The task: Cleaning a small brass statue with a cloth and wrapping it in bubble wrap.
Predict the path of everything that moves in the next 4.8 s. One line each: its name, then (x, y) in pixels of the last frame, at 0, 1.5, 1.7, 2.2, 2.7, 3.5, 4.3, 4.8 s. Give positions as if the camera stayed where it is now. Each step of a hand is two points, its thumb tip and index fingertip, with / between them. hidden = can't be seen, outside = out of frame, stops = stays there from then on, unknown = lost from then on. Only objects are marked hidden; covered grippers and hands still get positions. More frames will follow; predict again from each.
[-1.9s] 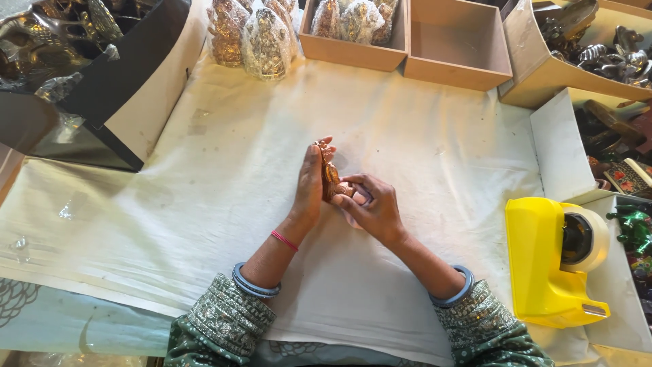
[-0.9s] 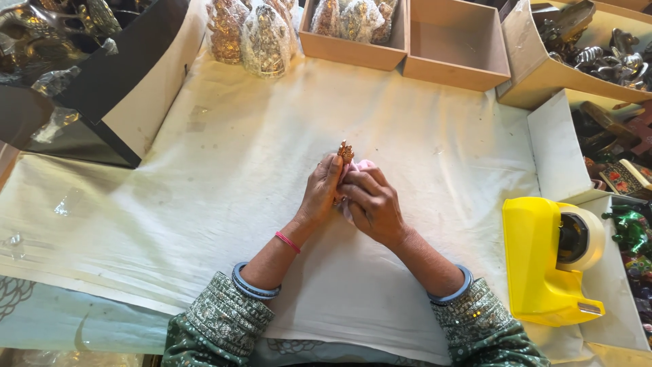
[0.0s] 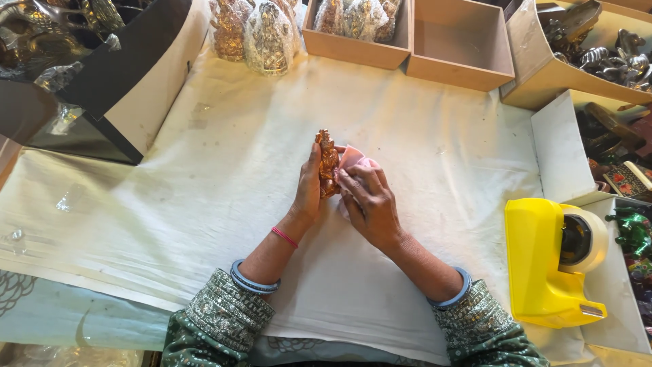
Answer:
small copper-coloured brass statue: (327, 165) (329, 168) (328, 168) (334, 170) (333, 171) (340, 174) stops
pink cloth: (354, 169) (355, 184) (355, 184) (357, 174) stops
left hand: (313, 145)/(342, 149) (312, 144)/(342, 153) (311, 143)/(340, 156) (319, 146)/(341, 158) (319, 146)/(341, 159) (331, 151)/(348, 164) stops
right hand: (347, 189)/(340, 171) (354, 192)/(351, 180) (353, 190)/(352, 179) (354, 177)/(352, 160) (350, 186)/(348, 176) (351, 191)/(343, 180) (346, 198)/(336, 185) (349, 187)/(341, 175)

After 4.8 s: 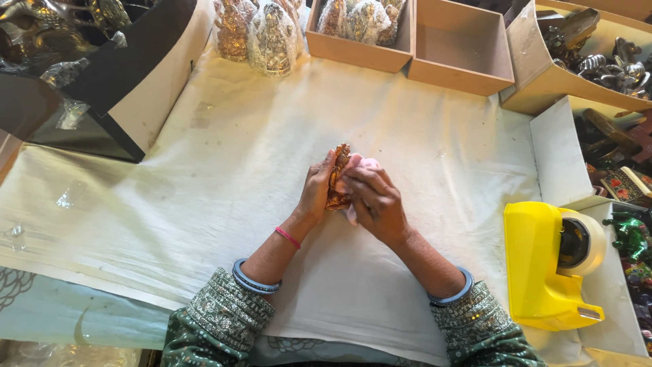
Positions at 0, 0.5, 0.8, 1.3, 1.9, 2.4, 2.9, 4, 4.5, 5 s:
small copper-coloured brass statue: (338, 178) (351, 187) (349, 184) (349, 186) (349, 191) (350, 190) (348, 190) (359, 188) (352, 180) (359, 190)
pink cloth: (358, 176) (371, 184) (366, 184) (369, 184) (367, 183) (370, 185) (369, 184) (384, 190) (375, 204) (381, 198)
left hand: (329, 152)/(352, 163) (345, 159)/(363, 171) (345, 161)/(361, 169) (346, 161)/(363, 166) (347, 163)/(366, 172) (345, 160)/(364, 169) (343, 161)/(362, 170) (364, 189)/(368, 172) (355, 174)/(361, 164) (363, 185)/(368, 169)
right hand: (350, 188)/(343, 176) (369, 175)/(371, 168) (351, 189)/(357, 186) (359, 181)/(366, 181) (360, 176)/(367, 174) (366, 177)/(368, 175) (360, 180)/(364, 177) (394, 157)/(394, 161) (367, 172)/(367, 168) (381, 162)/(375, 158)

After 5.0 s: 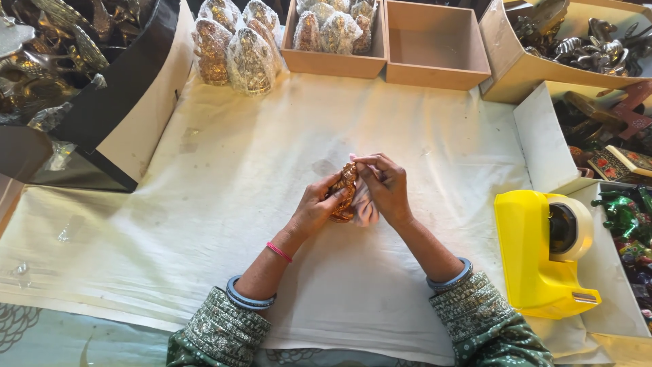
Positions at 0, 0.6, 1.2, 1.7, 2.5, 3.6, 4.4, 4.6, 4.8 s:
small copper-coloured brass statue: (345, 194) (345, 193) (314, 174) (314, 175) (358, 130) (350, 134) stops
pink cloth: (365, 200) (364, 200) (342, 188) (341, 201) (336, 207) (412, 193) (431, 184) stops
left hand: (347, 189)/(351, 172) (349, 194)/(348, 169) (309, 164)/(316, 155) (313, 163)/(314, 154) (351, 124)/(354, 111) (202, 328)/(192, 304) outside outside outside
right hand: (360, 165)/(354, 161) (363, 175)/(351, 166) (326, 199)/(329, 172) (328, 206)/(335, 197) (324, 231)/(332, 226) (391, 180)/(396, 164) (394, 162)/(403, 151) (392, 163)/(399, 149) (395, 161)/(404, 152)

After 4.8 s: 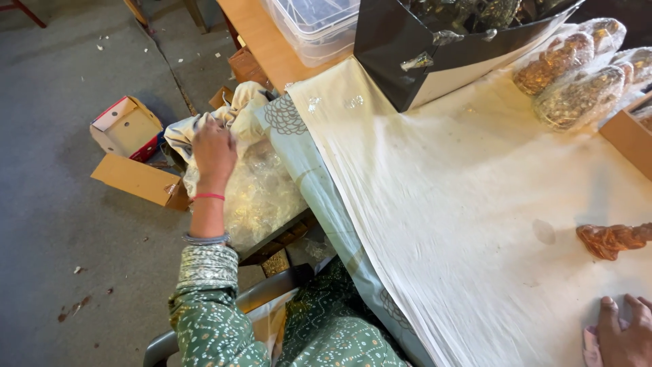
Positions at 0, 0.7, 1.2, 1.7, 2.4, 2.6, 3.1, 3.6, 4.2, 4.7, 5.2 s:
clear bubble wrap sheet: hidden hidden (246, 174) (392, 180) (467, 253) (474, 259) (482, 250) (523, 263) (244, 137) hidden hidden
left hand: (233, 138)/(229, 141) (261, 205)/(252, 197) (258, 181)/(246, 180) (363, 166)/(364, 155) (455, 190)/(456, 201) (464, 199)/(465, 209) (450, 191)/(445, 193) (488, 274)/(520, 229) (208, 145)/(205, 133) (293, 190)/(286, 181) (256, 219)/(242, 191)
right hand: (607, 304)/(627, 309) (610, 306)/(629, 308) (610, 308)/(633, 311) (547, 287)/(590, 271) (613, 303)/(624, 297) (493, 290)/(553, 257) (524, 311)/(524, 290) (533, 291)/(560, 260) (505, 268)/(531, 237) (497, 262)/(510, 240) (496, 264)/(506, 243)

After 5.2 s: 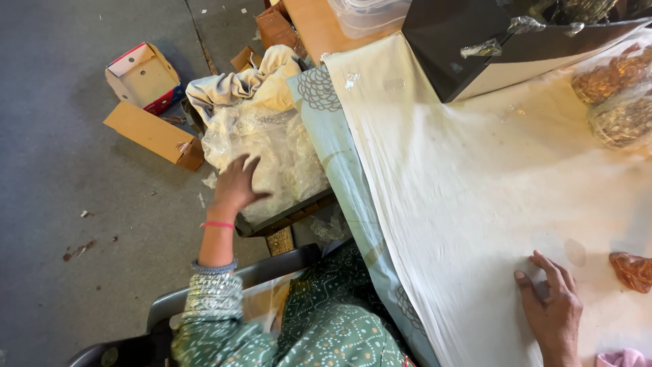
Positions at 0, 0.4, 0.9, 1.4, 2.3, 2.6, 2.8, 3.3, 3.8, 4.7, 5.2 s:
small crumpled bubble wrap piece: hidden hidden hidden hidden (317, 189) (345, 188) (442, 193) (512, 257) (583, 304) (568, 326) (566, 323)
left hand: (272, 188)/(260, 157) (251, 151)/(252, 143) (276, 112)/(269, 106) (275, 207)/(272, 178) (298, 163)/(303, 160) (281, 156)/(286, 154) (278, 174)/(266, 166) (327, 156)/(318, 161) (598, 292)/(597, 285) (586, 298)/(579, 295) (609, 309)/(634, 289)
right hand: (520, 274)/(536, 254) (519, 273)/(533, 255) (521, 272)/(529, 257) (518, 270)/(524, 257) (325, 244)/(342, 191) (358, 189)/(355, 171) (456, 193)/(453, 178) (524, 286)/(534, 250) (605, 355)/(616, 324) (606, 338)/(614, 334) (607, 342)/(625, 336)

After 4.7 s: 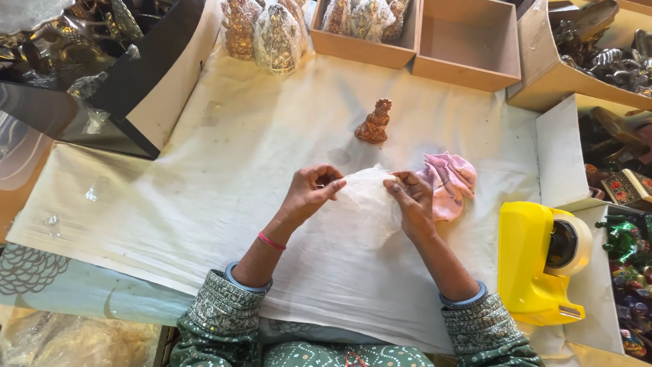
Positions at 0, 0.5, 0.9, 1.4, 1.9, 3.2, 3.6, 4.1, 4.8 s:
small crumpled bubble wrap piece: (365, 204) (363, 203) (353, 195) (350, 166) (352, 182) (384, 172) (355, 162) (355, 174) (333, 182)
left hand: (346, 183)/(344, 184) (350, 180)/(346, 156) (334, 170)/(332, 175) (291, 145)/(305, 141) (319, 169)/(322, 133) (317, 158)/(315, 163) (334, 167)/(346, 155) (318, 162)/(346, 151) (301, 162)/(311, 155)
right hand: (386, 184)/(387, 177) (385, 188)/(386, 175) (379, 189)/(382, 182) (403, 173)/(406, 172) (393, 179)/(416, 151) (424, 169)/(421, 172) (332, 251)/(327, 227) (387, 199)/(380, 175) (328, 249)/(338, 206)

